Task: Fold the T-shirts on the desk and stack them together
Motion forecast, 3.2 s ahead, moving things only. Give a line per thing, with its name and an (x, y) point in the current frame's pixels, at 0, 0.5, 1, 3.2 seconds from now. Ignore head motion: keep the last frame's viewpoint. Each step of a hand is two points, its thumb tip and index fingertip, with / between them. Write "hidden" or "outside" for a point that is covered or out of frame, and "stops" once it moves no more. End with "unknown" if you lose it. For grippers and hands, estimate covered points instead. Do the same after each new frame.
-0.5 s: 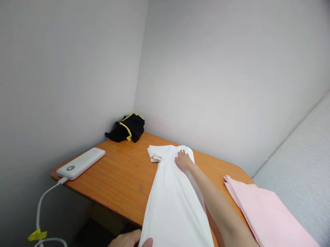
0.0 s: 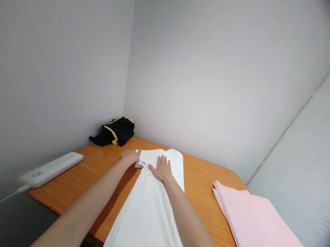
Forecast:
white T-shirt: (150, 202) (153, 202) (153, 202) (143, 226)
left hand: (141, 154)/(136, 154) (160, 151)/(160, 148) (147, 170)/(155, 170) outside

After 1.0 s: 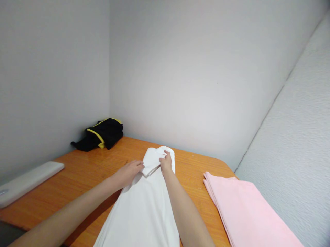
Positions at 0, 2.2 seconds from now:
white T-shirt: (145, 202) (131, 229)
left hand: (136, 171)/(145, 170) outside
right hand: (161, 160)/(164, 149) outside/(150, 230)

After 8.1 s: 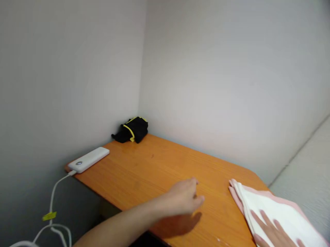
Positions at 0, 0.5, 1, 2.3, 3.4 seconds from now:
black T-shirt with white logo: (138, 128) (141, 126) (174, 152) (196, 217) (171, 210)
left hand: (201, 196)/(196, 186) (141, 138)/(146, 136) (163, 153)/(165, 154) (147, 137)/(149, 141) (165, 149)/(166, 144)

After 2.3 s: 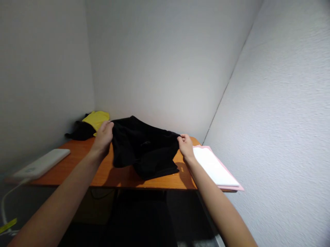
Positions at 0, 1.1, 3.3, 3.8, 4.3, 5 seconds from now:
black T-shirt with white logo: (147, 148) (141, 166) (115, 156) (120, 168) (126, 158) (141, 159)
left hand: (114, 124)/(116, 127) (132, 134)/(132, 131) (137, 168)/(136, 166) unknown
right hand: (179, 138)/(178, 138) (162, 138)/(164, 134) (151, 120)/(151, 120) (117, 131)/(118, 131) (131, 145)/(136, 140) (132, 145)/(138, 138)

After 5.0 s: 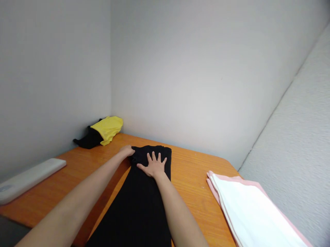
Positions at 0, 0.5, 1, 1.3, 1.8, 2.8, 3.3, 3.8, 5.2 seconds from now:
black T-shirt with white logo: (144, 196) (143, 198) (143, 197) (143, 210) (143, 207) (153, 185) (213, 176) (268, 231) (280, 242)
left hand: (137, 150)/(134, 148) (144, 162)/(150, 155) (137, 167)/(148, 163) (137, 172)/(145, 163) (87, 246)/(115, 235) (138, 177)/(132, 175) (202, 179)/(194, 170) outside/(260, 224) (93, 188)/(94, 177)
right hand: (138, 164)/(149, 154) (149, 162)/(154, 155) (146, 159)/(148, 153) (153, 158)/(156, 152) outside (168, 187)/(176, 191) (230, 177)/(227, 164) (308, 246)/(289, 226) (108, 150)/(109, 143)

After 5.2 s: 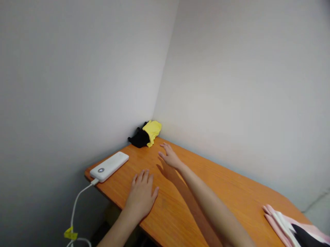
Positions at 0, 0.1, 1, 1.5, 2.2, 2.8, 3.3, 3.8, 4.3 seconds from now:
yellow T-shirt: (152, 130) (152, 130) (202, 217) (211, 222) (214, 205) (198, 203) (198, 205) (210, 207) (226, 209)
left hand: (157, 187)/(153, 176) (156, 187)/(153, 176) (156, 186)/(153, 176) (186, 209)/(191, 206) (212, 232)/(216, 225) (218, 234)/(208, 240) (174, 182)/(175, 182) unknown
right hand: (161, 153)/(160, 147) (152, 146)/(150, 141) outside (199, 224)/(207, 219) outside outside outside unknown

